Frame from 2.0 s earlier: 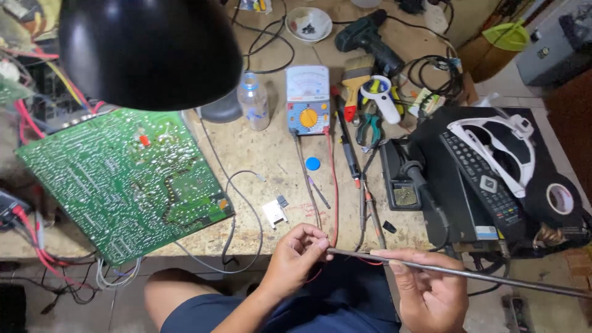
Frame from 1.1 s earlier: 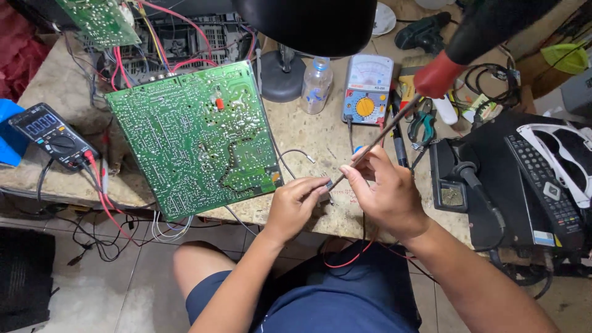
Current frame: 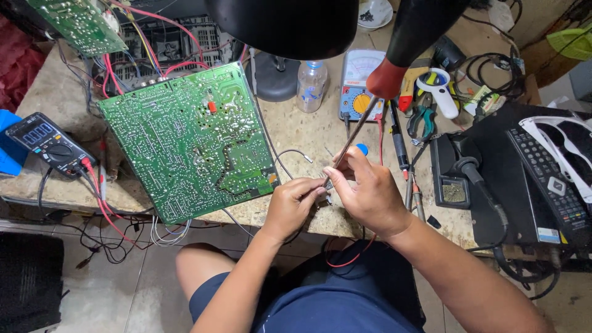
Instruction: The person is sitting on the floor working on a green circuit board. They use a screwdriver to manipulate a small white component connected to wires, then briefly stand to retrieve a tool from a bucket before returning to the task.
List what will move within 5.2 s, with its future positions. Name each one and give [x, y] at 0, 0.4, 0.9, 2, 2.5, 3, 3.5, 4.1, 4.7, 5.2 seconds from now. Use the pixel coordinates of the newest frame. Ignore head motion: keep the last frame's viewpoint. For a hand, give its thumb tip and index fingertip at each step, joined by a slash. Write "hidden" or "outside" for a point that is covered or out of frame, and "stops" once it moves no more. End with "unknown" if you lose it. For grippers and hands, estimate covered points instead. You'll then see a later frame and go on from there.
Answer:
long screwdriver with black and red handle: [373, 104] [367, 109] [361, 110] [384, 92] [354, 108] [391, 123] [335, 122] [341, 129] [358, 141] [328, 145]
left hand: [322, 187]/[327, 183] [321, 187]/[327, 184] [320, 188]/[326, 183] [312, 194]/[327, 186] [319, 195]/[326, 185] [325, 204]/[310, 174] [326, 203]/[312, 185] stops
right hand: [331, 172]/[336, 163] [328, 173]/[334, 164] [326, 172]/[334, 166] [360, 119]/outside [363, 86]/outside [518, 2]/[481, 44] [410, 40]/[397, 54] [452, 100]/[428, 95] [440, 70]/[411, 84] [471, 108]/[430, 102]

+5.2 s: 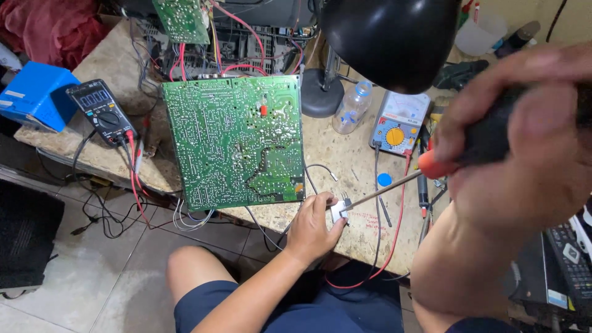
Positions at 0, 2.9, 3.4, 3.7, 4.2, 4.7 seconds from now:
long screwdriver with black and red handle: [423, 170] [460, 171] [452, 162] [453, 189] [433, 185] [466, 186]
right hand: [581, 167]/[537, 155] [563, 143]/[519, 152] [512, 109]/[500, 130] [528, 199]/[558, 190] [541, 192]/[522, 183] unknown

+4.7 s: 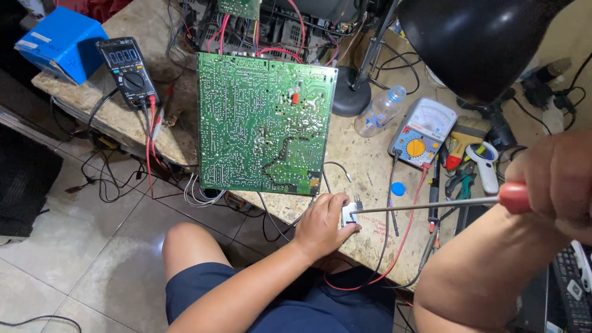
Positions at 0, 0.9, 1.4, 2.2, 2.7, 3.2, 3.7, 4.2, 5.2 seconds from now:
long screwdriver with black and red handle: [526, 208] outside outside [549, 176] outside outside outside outside [537, 183]
small silver-white heat sink: [350, 215] [349, 220] [349, 217] [348, 219] [349, 217] [369, 226] stops
left hand: [358, 228]/[345, 202] [359, 228]/[345, 203] [360, 228]/[346, 205] [361, 228]/[346, 205] [363, 229]/[348, 203] [386, 211]/[400, 205] [386, 210]/[394, 205] [388, 206]/[397, 203] [401, 207]/[397, 203]

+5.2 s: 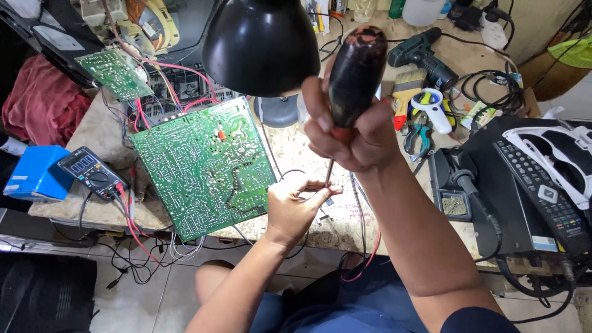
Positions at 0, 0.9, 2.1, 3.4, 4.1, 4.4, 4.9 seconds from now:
long screwdriver with black and red handle: [340, 134] [338, 126] [436, 131] [459, 151] [477, 147] [456, 150] [448, 150]
small black transistor: [329, 201] [329, 201] [329, 197] hidden hidden hidden [319, 214]
left hand: [335, 187]/[330, 185] [342, 188]/[327, 188] [324, 192]/[327, 189] [315, 195]/[326, 194] [332, 196]/[333, 185] [322, 216]/[312, 203] [325, 220]/[315, 206]
right hand: [373, 113]/[322, 83] [347, 126]/[337, 99] [376, 172]/[380, 153] [399, 187]/[406, 171] [411, 182]/[417, 167] [398, 184]/[405, 169] [391, 185]/[399, 167]

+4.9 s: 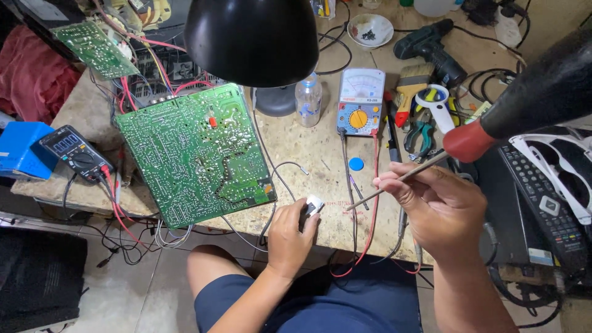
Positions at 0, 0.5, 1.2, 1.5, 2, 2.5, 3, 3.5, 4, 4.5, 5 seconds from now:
long screwdriver with black and red handle: [448, 153] [443, 154] [430, 148] [420, 145] [394, 130] [378, 130] [344, 130] [342, 131] [352, 122] [357, 138] [340, 136]
left hand: [315, 215]/[306, 200] [316, 209]/[313, 189] [315, 210]/[312, 186] [315, 209]/[312, 186] [316, 210]/[313, 185] [315, 212]/[314, 184] [317, 211]/[322, 200] [317, 210]/[322, 202] [317, 210]/[322, 202] [317, 210]/[323, 203] [315, 205]/[319, 196]
right hand: [384, 185]/[393, 167] [379, 184]/[389, 167] [371, 181]/[381, 164] [361, 179]/[370, 159] [344, 168]/[352, 152] [335, 166]/[341, 149] [317, 165]/[318, 151] [316, 166]/[313, 154] [321, 161]/[326, 153] [325, 169]/[319, 163] [317, 167]/[317, 159]

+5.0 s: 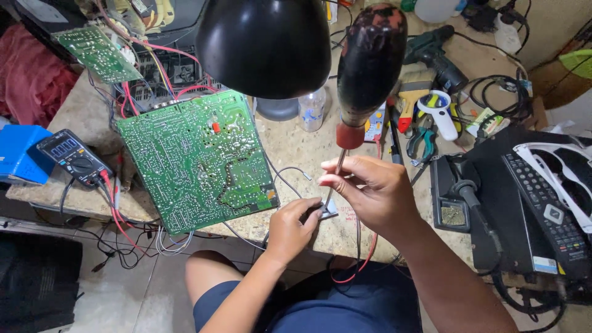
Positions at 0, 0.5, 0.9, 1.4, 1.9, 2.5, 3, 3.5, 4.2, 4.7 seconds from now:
long screwdriver with black and red handle: [347, 144] [337, 133] [335, 138] [344, 138] [358, 153] [353, 141] [353, 106] [348, 84] [351, 91] [357, 102]
right hand: [324, 176]/[323, 167] [320, 170]/[320, 163] [320, 172]/[319, 166] [324, 174]/[325, 165] [334, 181]/[328, 173] [334, 175]/[328, 168] [333, 155]/[326, 151] [333, 128]/[327, 124] [331, 143]/[326, 139] [334, 151]/[329, 146]

